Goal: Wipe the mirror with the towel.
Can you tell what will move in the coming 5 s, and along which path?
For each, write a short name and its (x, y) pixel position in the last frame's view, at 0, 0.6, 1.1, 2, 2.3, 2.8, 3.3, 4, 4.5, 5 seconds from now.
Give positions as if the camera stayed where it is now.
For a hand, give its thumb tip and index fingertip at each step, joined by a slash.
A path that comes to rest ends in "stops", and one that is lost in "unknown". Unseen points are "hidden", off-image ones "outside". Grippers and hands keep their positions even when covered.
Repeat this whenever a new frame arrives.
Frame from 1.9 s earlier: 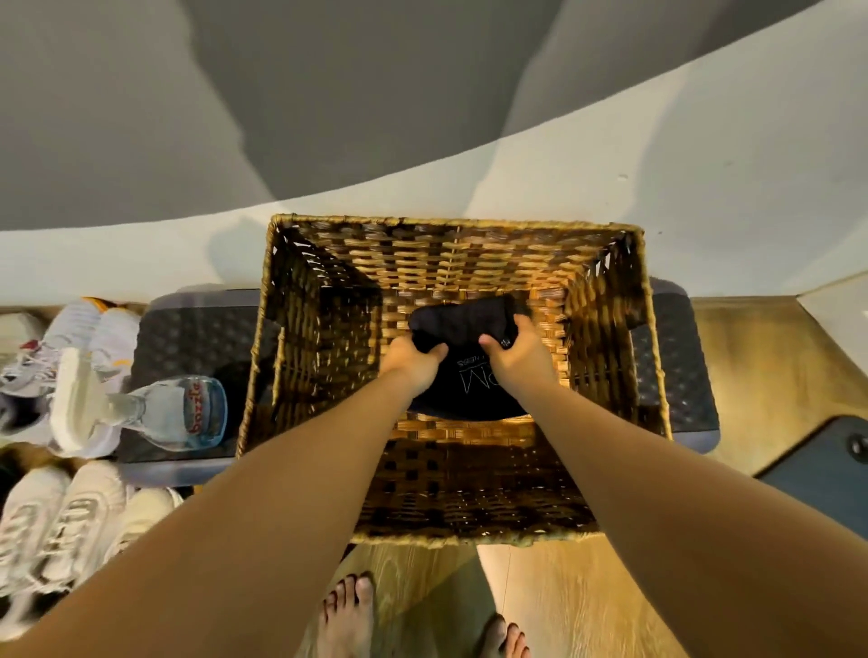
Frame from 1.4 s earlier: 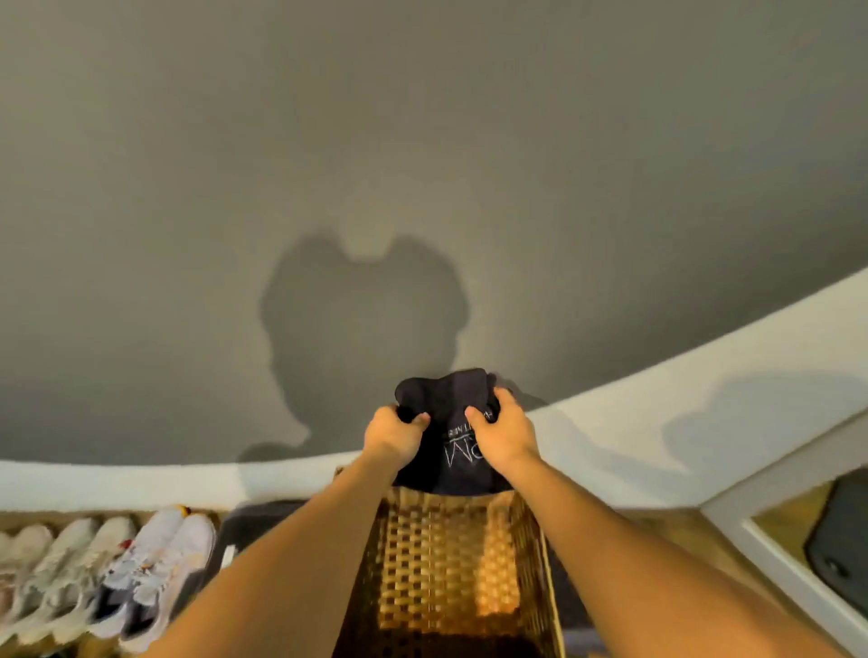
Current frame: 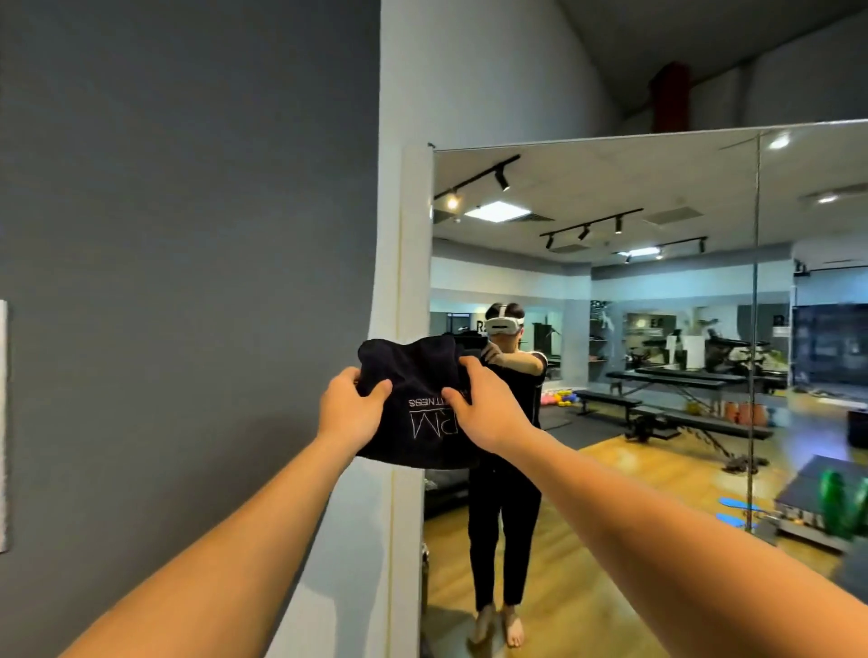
black folded towel: (418, 402) (485, 310) (487, 300) (466, 284) (464, 242) (466, 186) (468, 175) (516, 175) (583, 174) (622, 172)
left hand: (385, 380)/(378, 385) (466, 297)/(459, 296) (470, 287)/(459, 265) (454, 298)/(448, 270) (452, 252)/(447, 225) (451, 188)/(450, 165) (452, 174)/(452, 154) (510, 174)/(505, 149) (578, 175)/(576, 148) (618, 173)/(618, 145)
right hand: (442, 388)/(452, 363) (508, 304)/(513, 286) (510, 298)/(507, 277) (454, 299)/(456, 270) (454, 254)/(457, 225) (455, 191)/(456, 164) (458, 177)/(459, 152) (513, 174)/(513, 151) (584, 173)/(583, 149) (625, 173)/(625, 146)

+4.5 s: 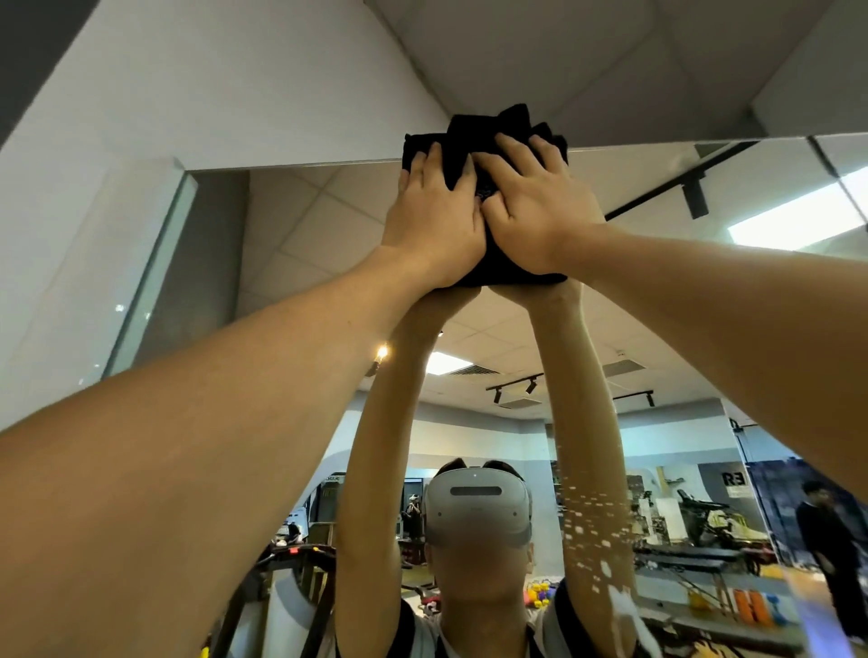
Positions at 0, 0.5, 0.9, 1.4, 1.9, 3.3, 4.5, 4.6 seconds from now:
black folded towel: (486, 199) (567, 196) (686, 192) (774, 186) (820, 245) (583, 293) (263, 288) (239, 289)
left hand: (474, 196)/(463, 148) (561, 192)/(549, 143) (687, 187)/(669, 137) (776, 184)/(752, 136) (813, 253)/(785, 197) (558, 304)/(548, 239) (228, 304)/(230, 240) (200, 305)/(203, 241)
right hand: (486, 190)/(479, 150) (576, 185)/(563, 146) (706, 183)/(681, 141) (792, 180)/(769, 135) (848, 250)/(807, 198) (572, 309)/(569, 245) (228, 304)/(256, 243) (203, 304)/(233, 245)

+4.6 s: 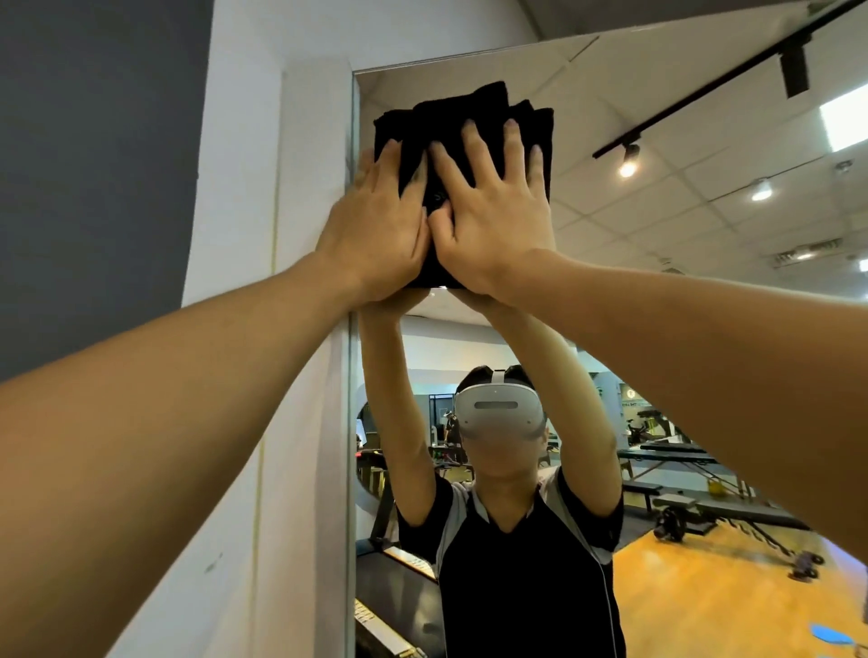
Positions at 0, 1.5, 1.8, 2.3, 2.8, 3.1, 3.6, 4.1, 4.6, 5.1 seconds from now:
black folded towel: (462, 187) (441, 329) (517, 330) (707, 316) outside outside outside outside outside outside
left hand: (436, 204)/(423, 140) (411, 372)/(398, 298) (493, 372)/(475, 294) (706, 362)/(671, 279) outside/(832, 271) outside outside outside outside outside
right hand: (439, 204)/(445, 144) (432, 371)/(432, 292) (514, 371)/(510, 289) (713, 357)/(698, 273) outside/(856, 265) outside outside outside outside outside

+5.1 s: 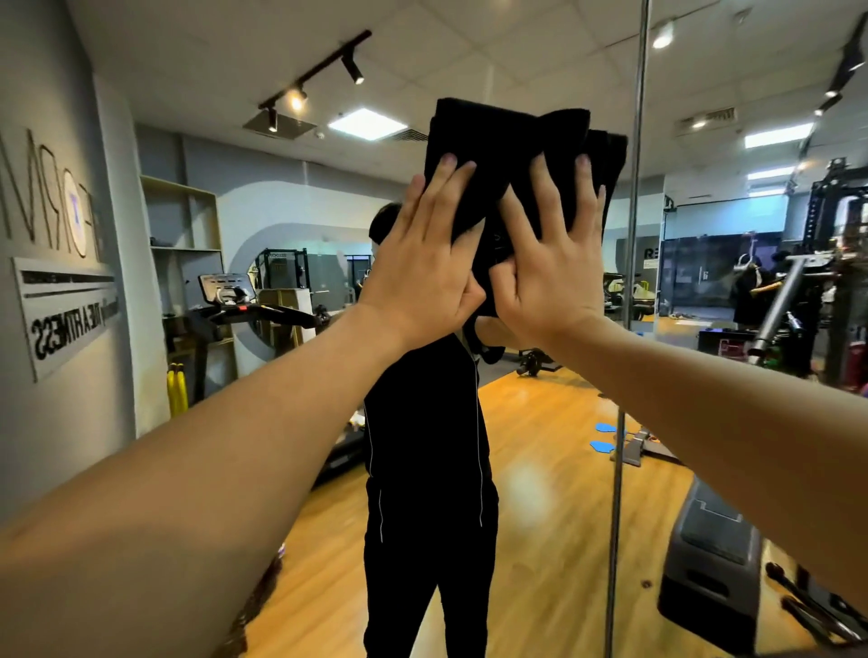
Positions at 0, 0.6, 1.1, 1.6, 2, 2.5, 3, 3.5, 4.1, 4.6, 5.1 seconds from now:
black folded towel: (519, 204) (345, 210) (173, 216) outside outside outside outside (225, 306) (399, 317) (531, 319) (570, 340)
left hand: (467, 264)/(482, 190) (291, 268)/(306, 191) (130, 276)/(121, 185) outside outside outside outside (217, 377)/(215, 298) (387, 388)/(391, 313) (515, 386)/(518, 316) (546, 407)/(564, 338)
right hand: (503, 251)/(508, 171) (332, 257)/(334, 172) (154, 265)/(149, 177) outside outside outside (1, 345)/outside (242, 345)/(228, 275) (411, 354)/(403, 291) (544, 354)/(542, 291) (577, 382)/(572, 317)

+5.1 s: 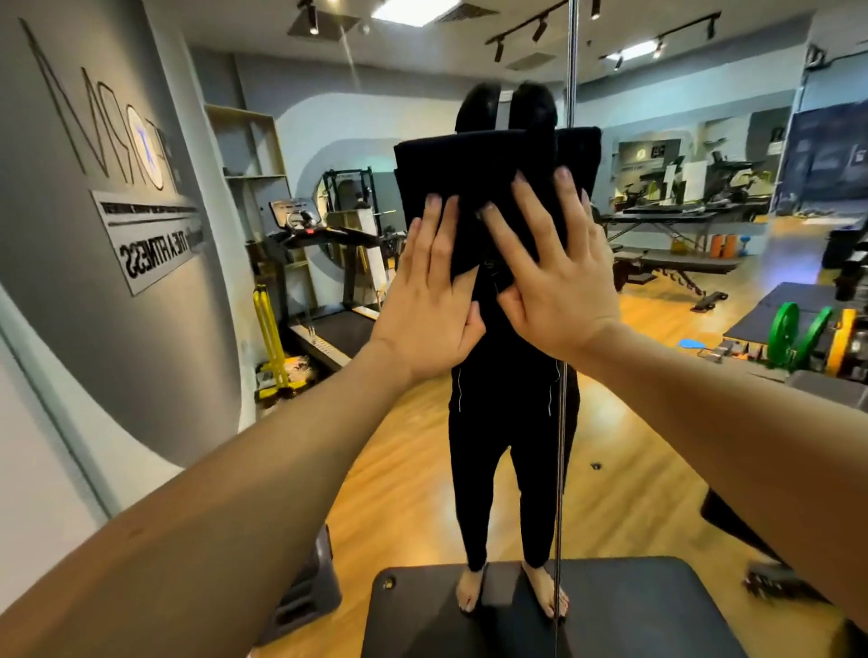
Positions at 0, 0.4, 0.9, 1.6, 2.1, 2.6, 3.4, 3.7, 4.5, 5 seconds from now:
black folded towel: (498, 222) (496, 305) (467, 315) (366, 313) (291, 310) (178, 309) (57, 328) (58, 338) (96, 389) (220, 404)
left hand: (478, 294)/(487, 220) (475, 376)/(471, 315) (426, 391)/(412, 345) (323, 375)/(323, 321) (251, 373)/(248, 318) (146, 369)/(143, 315) (36, 387)/(15, 326) (49, 399)/(24, 339) (93, 446)/(87, 399) (204, 466)/(200, 425)
right hand: (508, 267)/(498, 195) (506, 348)/(494, 290) (457, 365)/(447, 298) (350, 358)/(346, 294) (275, 360)/(265, 296) (167, 358)/(149, 293) (47, 377)/(21, 318) (46, 391)/(31, 333) (104, 444)/(83, 390) (226, 462)/(202, 406)

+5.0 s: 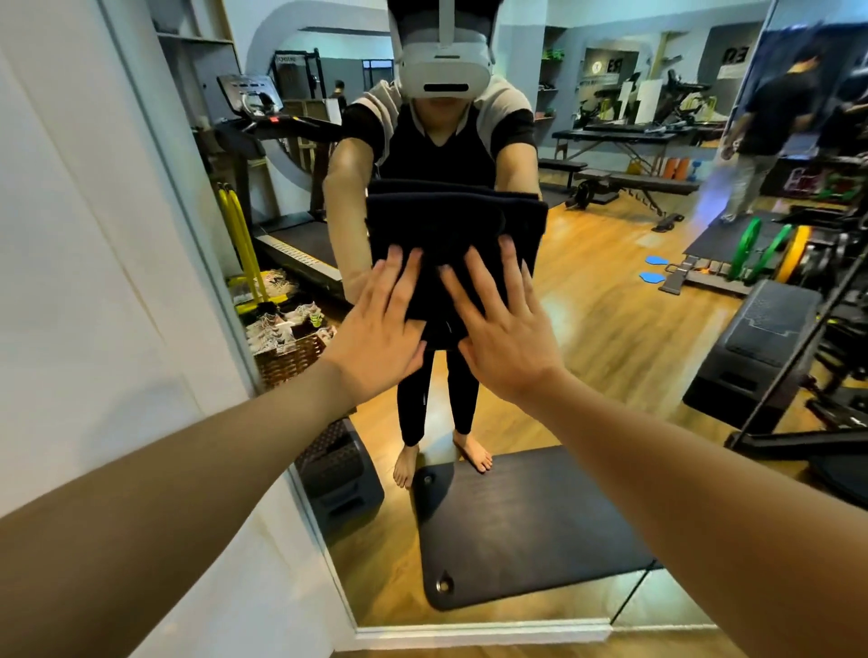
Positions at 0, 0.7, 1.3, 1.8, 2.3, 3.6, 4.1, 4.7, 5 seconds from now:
black folded towel: (453, 262) (356, 164) (549, 307) (664, 129) (556, 258) (859, 142) (820, 230) (807, 307) (784, 326)
left hand: (428, 337)/(415, 291) (326, 253)/(319, 176) (508, 368)/(514, 326) (602, 229)/(584, 210) (544, 329)/(544, 275) (808, 231)/(778, 190) (761, 308)/(760, 269) (790, 350)/(791, 305) (747, 363)/(764, 327)
right hand: (463, 330)/(449, 260) (357, 231)/(333, 155) (555, 366)/(554, 322) (643, 212)/(656, 137) (578, 311)/(561, 260) (819, 216)/(841, 146) (790, 309)/(818, 239) (770, 361)/(802, 294) (745, 379)/(779, 315)

